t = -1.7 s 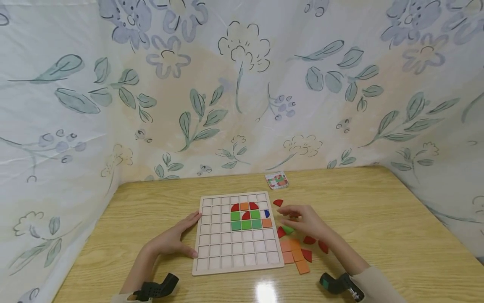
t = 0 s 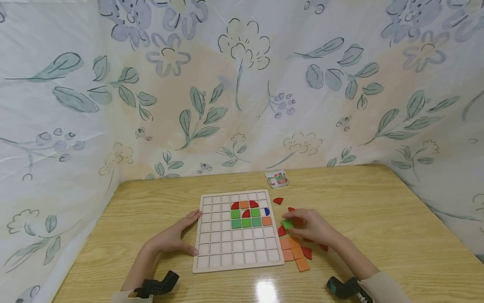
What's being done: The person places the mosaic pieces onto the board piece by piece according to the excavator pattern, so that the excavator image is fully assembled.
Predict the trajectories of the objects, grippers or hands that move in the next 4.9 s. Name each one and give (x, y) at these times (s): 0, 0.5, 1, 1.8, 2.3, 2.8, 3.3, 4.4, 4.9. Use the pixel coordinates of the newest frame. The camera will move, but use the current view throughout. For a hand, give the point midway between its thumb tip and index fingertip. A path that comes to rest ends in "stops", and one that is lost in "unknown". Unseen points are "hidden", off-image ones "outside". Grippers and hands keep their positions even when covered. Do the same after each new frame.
light green square tile: (287, 225) (276, 222) (239, 218) (216, 216) stops
right hand: (287, 226) (275, 223) (239, 219) (214, 218) (216, 220) (240, 216) (277, 224) (285, 240) (286, 241)

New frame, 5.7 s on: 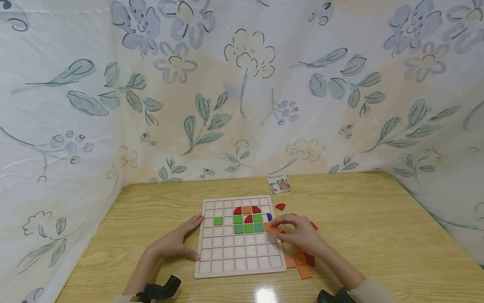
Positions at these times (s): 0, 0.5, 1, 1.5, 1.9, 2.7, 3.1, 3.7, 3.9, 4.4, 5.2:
salmon orange square tile: (274, 230) (245, 224) (230, 221) stops
red quarter-circle tile: (281, 207) (281, 207) (281, 207) (281, 207) (281, 207) (281, 207) (281, 204) (280, 205) (278, 205) (253, 209) (210, 220)
right hand: (273, 231) (244, 226) (228, 223) (225, 223) (227, 223) (275, 203) (281, 204) (281, 204) (278, 204) (251, 209) (209, 221)

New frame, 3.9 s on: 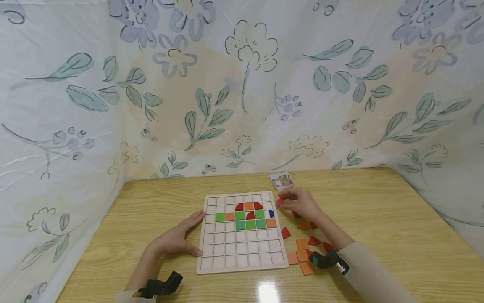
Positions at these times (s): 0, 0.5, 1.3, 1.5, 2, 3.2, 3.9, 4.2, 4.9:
red quarter-circle tile: (280, 203) (255, 207) (211, 218) stops
right hand: (280, 202) (253, 207) (210, 219) (210, 219) (209, 220) (265, 209) (300, 215) (300, 219) (301, 223)

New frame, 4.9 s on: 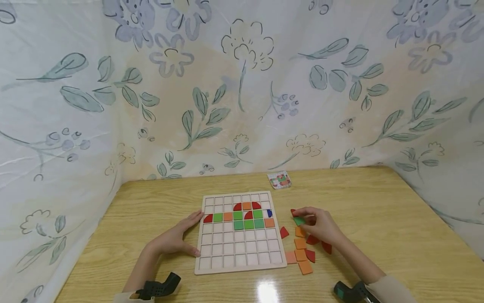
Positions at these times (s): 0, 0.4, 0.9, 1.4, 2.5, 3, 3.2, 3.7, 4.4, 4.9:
teal green square tile: (299, 221) (299, 220) (300, 220) (300, 219) (281, 215) (256, 218) (243, 220) (217, 226) (208, 228) (207, 228)
right hand: (299, 221) (302, 221) (301, 221) (301, 221) (281, 216) (255, 219) (243, 221) (217, 228) (207, 230) (205, 233)

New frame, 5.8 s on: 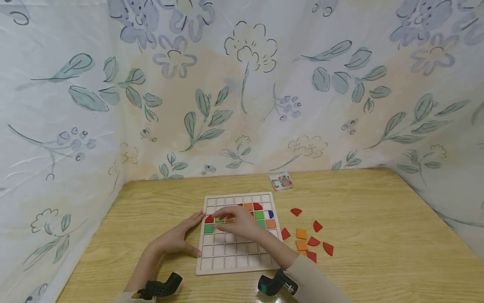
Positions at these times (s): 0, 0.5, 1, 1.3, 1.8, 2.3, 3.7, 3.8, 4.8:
salmon orange square tile: (292, 259) (292, 259) (292, 259) (292, 259) (292, 259) (293, 260) (300, 250) (298, 249) (247, 243)
right hand: (215, 223) (255, 222) (283, 227) (288, 238) (289, 261) (291, 263) (298, 253) (297, 252) (245, 244)

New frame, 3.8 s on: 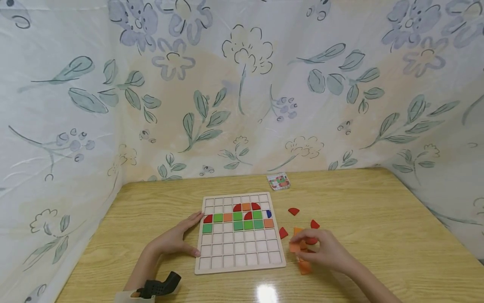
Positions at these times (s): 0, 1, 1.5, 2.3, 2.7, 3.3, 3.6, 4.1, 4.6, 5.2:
salmon orange square tile: (295, 247) (244, 241) (215, 238) (206, 240) stops
right hand: (294, 250) (243, 243) (212, 241) (204, 243) (203, 243) (204, 240) (205, 239) (240, 233) (277, 226) (281, 232)

